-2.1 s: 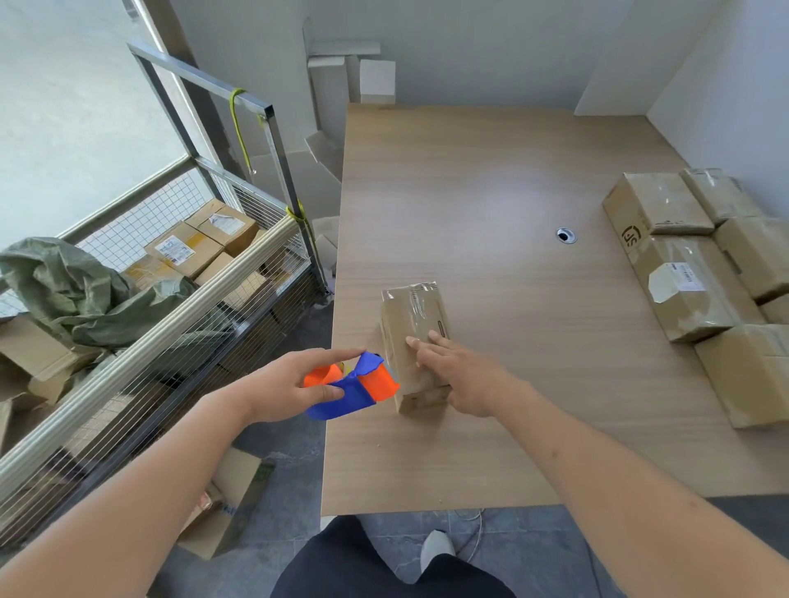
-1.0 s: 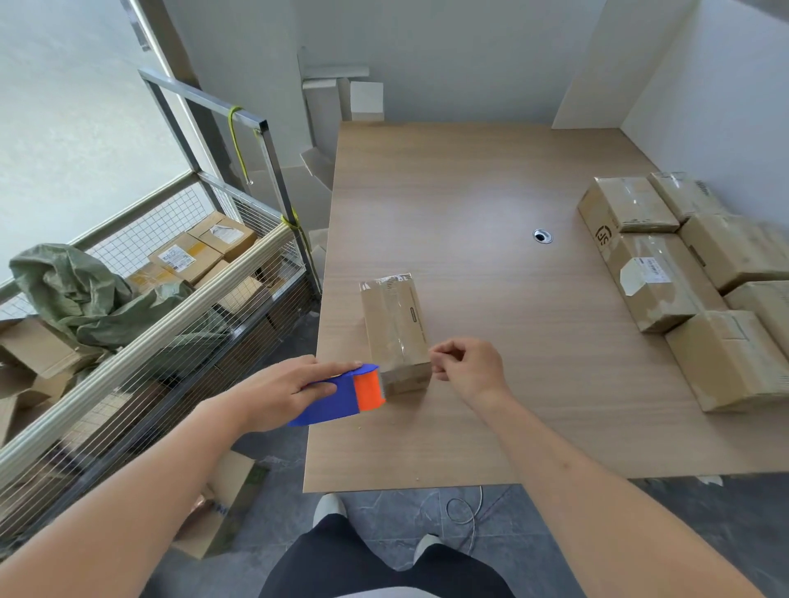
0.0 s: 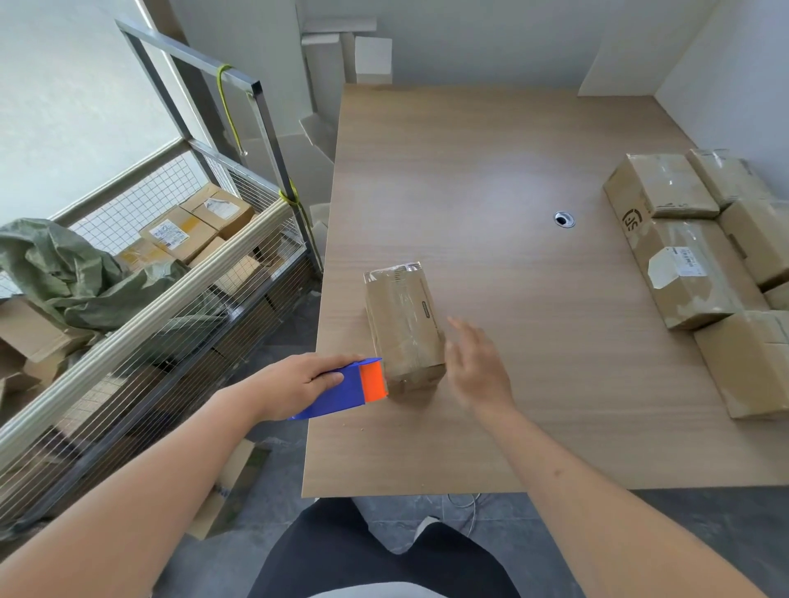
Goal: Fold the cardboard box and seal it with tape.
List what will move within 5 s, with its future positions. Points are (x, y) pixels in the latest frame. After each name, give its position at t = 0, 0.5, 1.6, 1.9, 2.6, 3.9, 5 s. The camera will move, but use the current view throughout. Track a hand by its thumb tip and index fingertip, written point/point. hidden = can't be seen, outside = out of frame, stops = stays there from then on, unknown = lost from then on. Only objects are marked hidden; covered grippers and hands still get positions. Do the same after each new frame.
small taped cardboard box: (404, 327) (400, 322) (397, 316) (404, 313) (436, 320) (445, 324) (469, 349)
blue and orange tape dispenser: (343, 387) (329, 402) (357, 366) (354, 370) stops
left hand: (338, 370)/(362, 352) (321, 392)/(343, 370) (372, 368)/(352, 329) (361, 357)/(358, 325) (415, 374)/(412, 371) (403, 383)/(445, 357) (434, 360)/(462, 336)
right hand: (454, 343)/(450, 318) (396, 377)/(384, 338) (385, 362)/(385, 336) (382, 357)/(400, 319) (441, 379)/(433, 348) (480, 373)/(487, 363) (509, 379)/(503, 323)

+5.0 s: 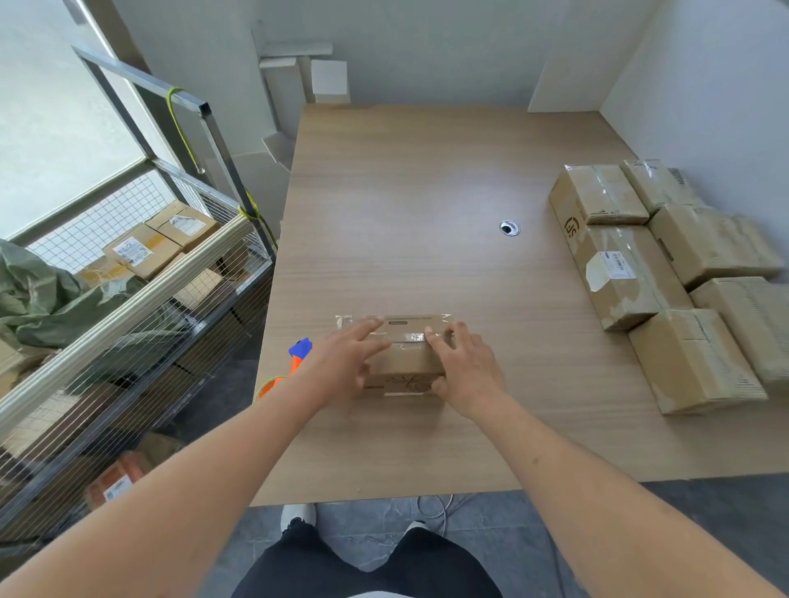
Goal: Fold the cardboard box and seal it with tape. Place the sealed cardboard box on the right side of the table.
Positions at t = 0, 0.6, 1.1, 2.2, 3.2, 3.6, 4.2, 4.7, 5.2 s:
small taped cardboard box: (397, 353) (395, 351) (388, 347) (377, 343) (365, 338) (377, 292) (586, 279) (737, 228) (635, 166)
left hand: (362, 365)/(389, 340) (382, 412)/(387, 351) (371, 407)/(377, 364) (349, 396)/(367, 366) (316, 329)/(322, 290) (325, 262)/(339, 217) (511, 229)/(517, 161) (644, 193)/(641, 129) (588, 152)/(577, 127)
right hand: (436, 381)/(430, 327) (432, 371)/(415, 312) (408, 412)/(398, 360) (368, 397)/(395, 351) (340, 350)/(385, 306) (346, 290)/(402, 252) (549, 261)/(612, 216) (710, 202)/(752, 163) (613, 147)/(641, 133)

